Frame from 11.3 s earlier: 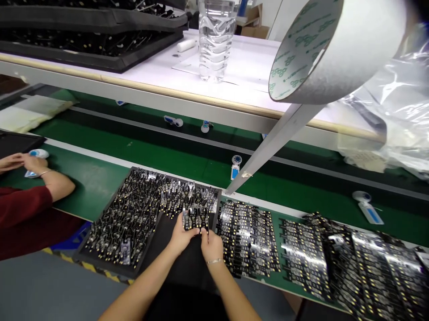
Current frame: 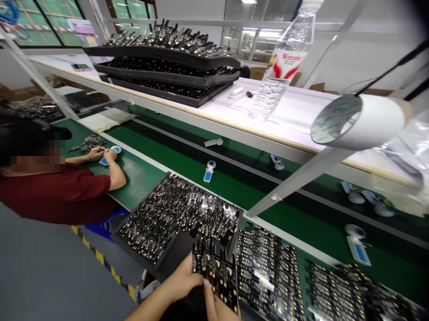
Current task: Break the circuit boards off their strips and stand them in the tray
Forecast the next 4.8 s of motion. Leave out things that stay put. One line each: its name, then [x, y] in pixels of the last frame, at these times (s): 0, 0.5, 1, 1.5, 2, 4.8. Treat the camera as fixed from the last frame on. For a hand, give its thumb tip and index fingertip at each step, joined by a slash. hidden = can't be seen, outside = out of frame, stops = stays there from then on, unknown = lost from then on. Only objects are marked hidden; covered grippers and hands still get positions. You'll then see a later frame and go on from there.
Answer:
black circuit board strip: [216, 269] [199, 260] [200, 261] [207, 244] [204, 234] hidden
right hand: [205, 284]/[203, 285] [203, 278]/[207, 288] [215, 280]/[212, 289] [216, 256]/[213, 266] [228, 270]/[227, 275] unknown

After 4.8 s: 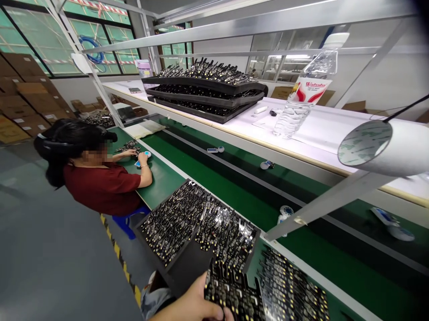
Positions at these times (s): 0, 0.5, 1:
black circuit board strip: [233, 292] [224, 292] [214, 283]
left hand: outside/[225, 281] [216, 310]/[219, 278] [209, 301]/[215, 279]

